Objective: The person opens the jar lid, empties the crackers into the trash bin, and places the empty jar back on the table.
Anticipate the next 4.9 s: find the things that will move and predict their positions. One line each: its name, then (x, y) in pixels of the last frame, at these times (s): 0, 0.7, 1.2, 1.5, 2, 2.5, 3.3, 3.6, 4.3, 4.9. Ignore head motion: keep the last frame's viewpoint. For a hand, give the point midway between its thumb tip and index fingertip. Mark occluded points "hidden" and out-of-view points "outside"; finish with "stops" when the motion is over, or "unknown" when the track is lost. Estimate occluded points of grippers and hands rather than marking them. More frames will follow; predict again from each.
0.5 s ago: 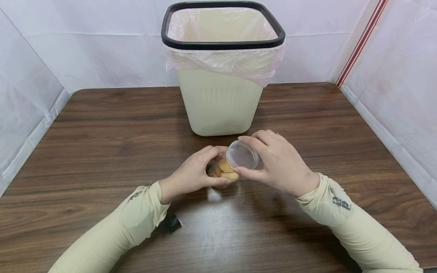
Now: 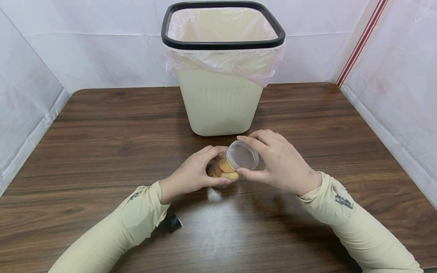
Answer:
round clear plastic lid: (242, 156) (242, 156) (242, 156) (243, 155) (246, 150) (250, 146) (258, 137) (261, 135) (268, 131) (275, 128)
right hand: (234, 154) (234, 154) (234, 153) (234, 152) (238, 147) (241, 143) (249, 135) (252, 132) (259, 128) (265, 127)

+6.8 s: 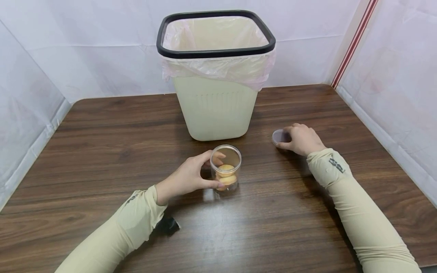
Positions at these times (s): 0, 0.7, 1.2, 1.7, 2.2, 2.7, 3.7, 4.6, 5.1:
right hand: (273, 139) (273, 137) (272, 134) (271, 131) (270, 128) (269, 127) (266, 122) (265, 112) (267, 102)

